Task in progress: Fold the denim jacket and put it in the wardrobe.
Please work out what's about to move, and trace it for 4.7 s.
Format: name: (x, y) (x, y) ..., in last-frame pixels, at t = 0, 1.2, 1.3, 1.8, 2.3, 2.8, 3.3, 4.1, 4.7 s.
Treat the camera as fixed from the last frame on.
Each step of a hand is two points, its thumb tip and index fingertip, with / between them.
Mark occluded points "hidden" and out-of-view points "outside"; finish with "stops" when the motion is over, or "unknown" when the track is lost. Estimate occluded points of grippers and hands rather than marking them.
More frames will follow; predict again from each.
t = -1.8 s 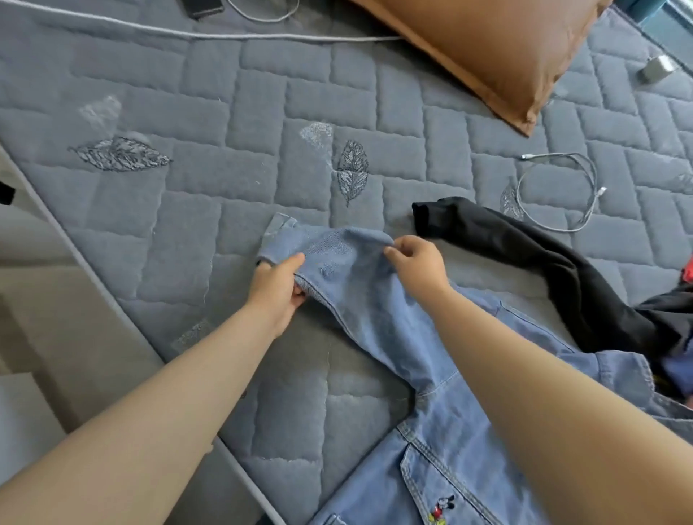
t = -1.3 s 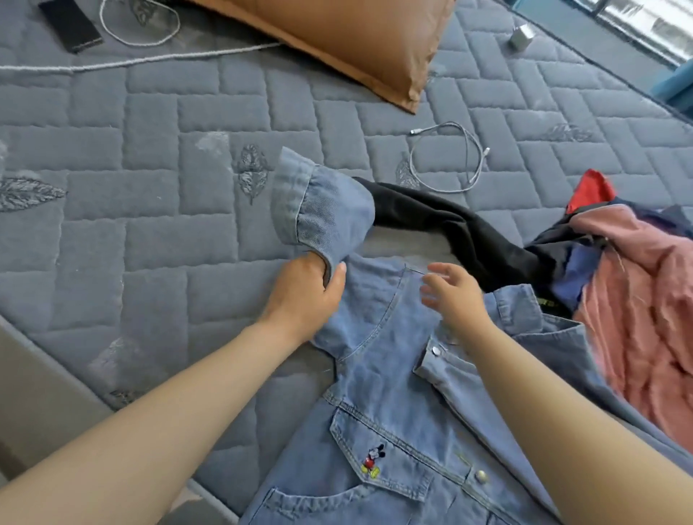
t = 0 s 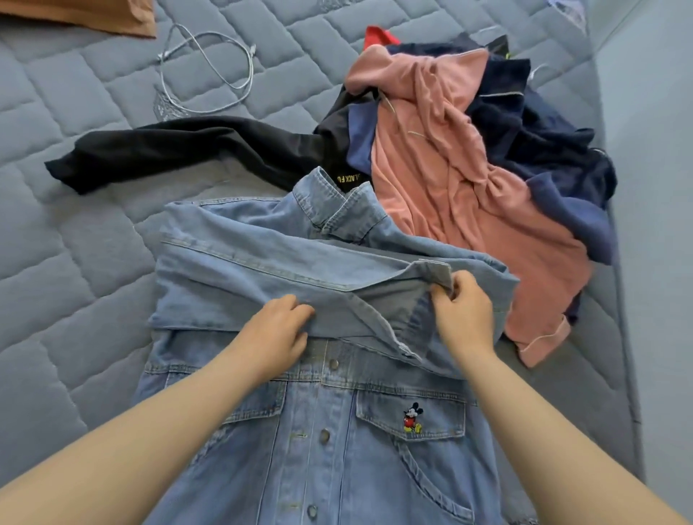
light blue denim jacket: (330, 368) (312, 348) (311, 346) (310, 346) (311, 353) (314, 348) (315, 347) (298, 450) (302, 469)
left hand: (303, 328)/(311, 312) (253, 242)/(243, 236) (253, 243)/(244, 234) (277, 234)/(271, 232) (276, 238)/(270, 240) (281, 238)/(268, 212) (279, 247)/(262, 225) (191, 364)/(209, 342) outside
right hand: (438, 283)/(444, 297) (318, 248)/(324, 248) (322, 250)/(330, 240) (374, 266)/(391, 263) (382, 282)/(394, 285) (391, 265)/(410, 220) (400, 267)/(417, 235) (444, 386)/(458, 386) outside

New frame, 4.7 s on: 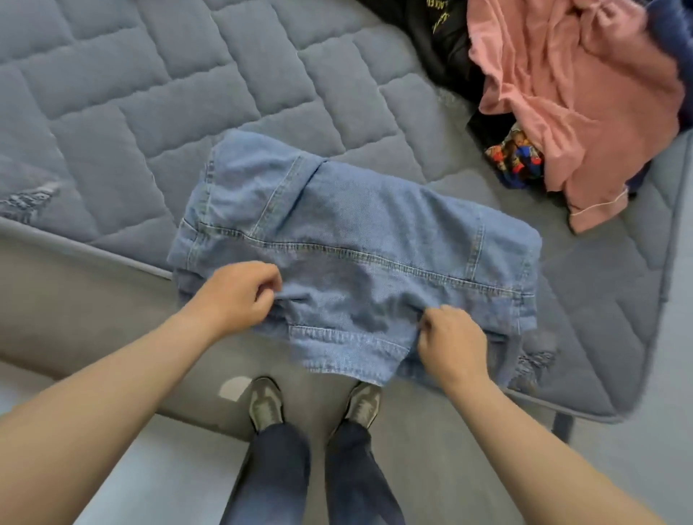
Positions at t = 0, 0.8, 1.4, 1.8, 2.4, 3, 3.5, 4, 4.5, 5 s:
light blue denim jacket: (357, 260) (342, 267) (347, 267) (338, 260) (423, 286) (489, 327) (453, 302) (451, 298) (470, 303) (463, 298)
left hand: (266, 290)/(275, 288) (248, 126)/(231, 150) (215, 126)/(190, 153) (237, 219)/(225, 217) (391, 236)/(378, 213) (512, 272)/(515, 263) (404, 269)/(376, 252) (406, 261)/(349, 254) (442, 211)/(422, 180) (417, 180)/(402, 181)
right hand: (430, 326)/(429, 325) (331, 195)/(336, 194) (358, 220)/(370, 207) (339, 238)/(363, 224) (459, 276)/(448, 272) (548, 311)/(536, 315) (494, 288)/(503, 294) (513, 269)/(508, 286) (544, 299)/(547, 330) (542, 264)/(550, 296)

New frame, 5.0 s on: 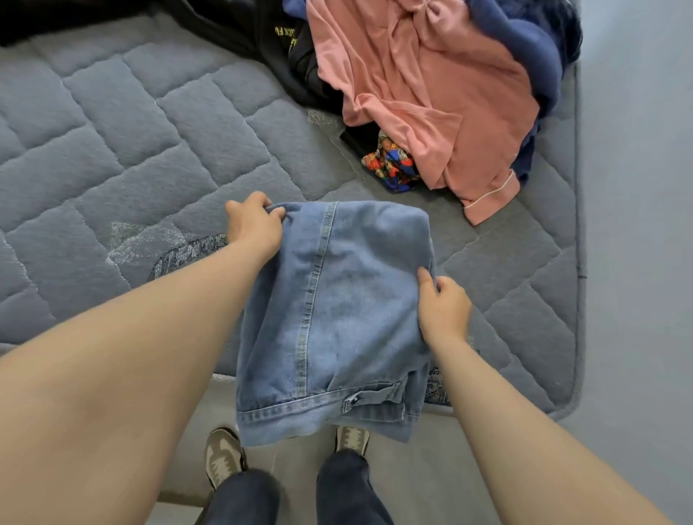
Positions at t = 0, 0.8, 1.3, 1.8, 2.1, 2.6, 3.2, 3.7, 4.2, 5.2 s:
light blue denim jacket: (338, 319) (323, 317) hidden hidden hidden hidden hidden hidden hidden hidden
left hand: (280, 203)/(270, 207) (267, 286)/(253, 288) unknown
right hand: (425, 266)/(434, 298) (390, 308)/(404, 303) unknown

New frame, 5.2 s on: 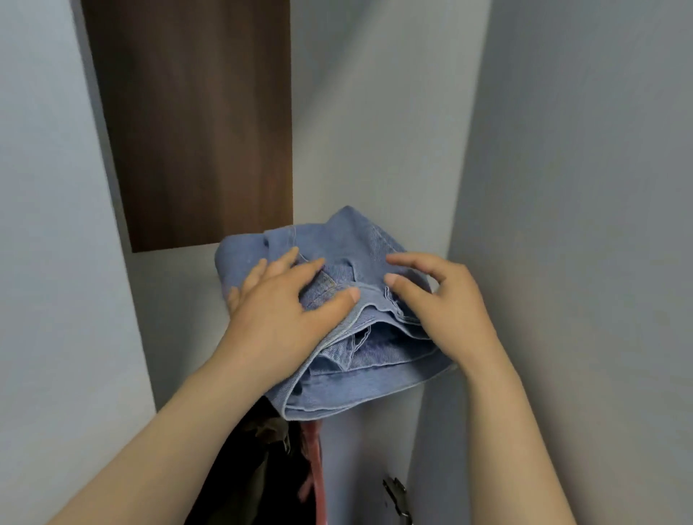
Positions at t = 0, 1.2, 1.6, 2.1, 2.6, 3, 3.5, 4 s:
light blue denim jacket: (341, 298) (324, 300) (323, 287) (316, 268) (304, 267) (288, 252) (281, 252) (248, 268)
left hand: (363, 286)/(326, 248) (335, 403)/(345, 282) (323, 333)/(332, 256) (340, 340)/(319, 259) (328, 329)/(315, 259) (308, 301)/(294, 247) (308, 300)/(291, 250) (334, 340)/(339, 288)
right hand: (386, 278)/(383, 259) (386, 339)/(403, 295) (370, 299)/(374, 271) (352, 315)/(360, 276) (373, 315)/(367, 278) (341, 288)/(336, 262) (349, 292)/(344, 265) (414, 342)/(414, 305)

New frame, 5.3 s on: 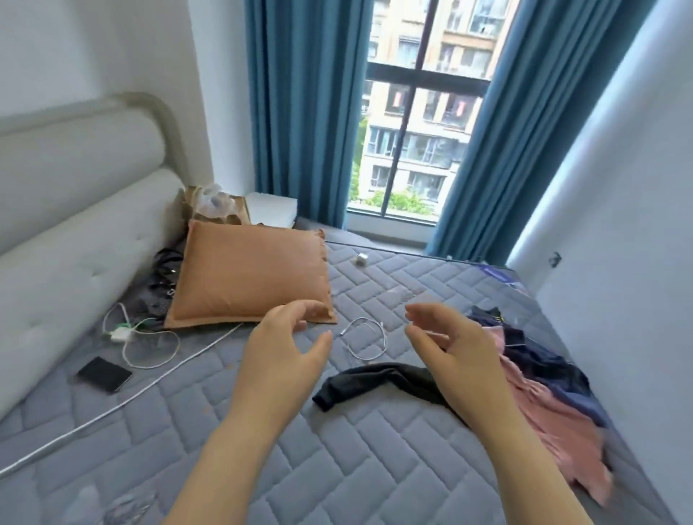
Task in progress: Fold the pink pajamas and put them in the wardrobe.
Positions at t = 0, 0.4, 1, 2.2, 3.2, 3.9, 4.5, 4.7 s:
pink pajama top: (552, 417) (552, 417) (552, 417) (552, 417) (552, 417) (668, 385) outside outside
left hand: (329, 332)/(331, 305) (504, 401)/(507, 376) outside (647, 464)/(642, 451) (595, 485)/(589, 474) (651, 383)/(650, 368) outside outside
right hand: (408, 329)/(401, 311) (597, 421)/(590, 399) outside (692, 484)/(675, 474) (619, 472)/(637, 481) outside outside outside

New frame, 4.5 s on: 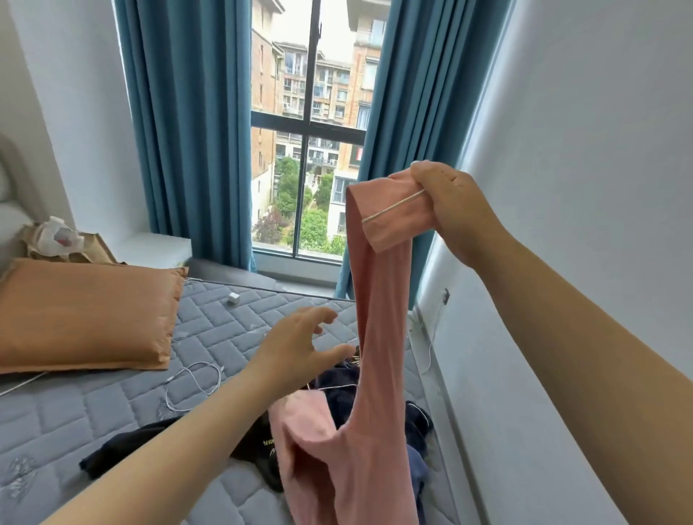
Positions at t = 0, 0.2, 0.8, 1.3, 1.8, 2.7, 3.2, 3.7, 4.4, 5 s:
pink pajama top: (363, 433) (355, 416) (350, 386) (345, 379) (352, 370) (338, 382) (335, 356) (327, 367) (389, 352) (377, 345)
left hand: (355, 345)/(340, 313) (372, 344)/(352, 304) (369, 289)/(364, 307) (368, 180)/(375, 192) (297, 186)/(295, 200) (369, 271)/(356, 276) (345, 212)/(338, 220) (301, 241)/(292, 248) (350, 327)/(335, 316) (383, 303)/(368, 304)
right hand: (415, 162)/(391, 178) (412, 140)/(389, 162) (442, 64)/(420, 95) (397, 302)/(387, 284) (387, 273)/(397, 294) (419, 273)/(416, 277) (381, 334)/(406, 317) (397, 307)/(412, 278) (395, 212)/(400, 179) (431, 200)/(440, 170)

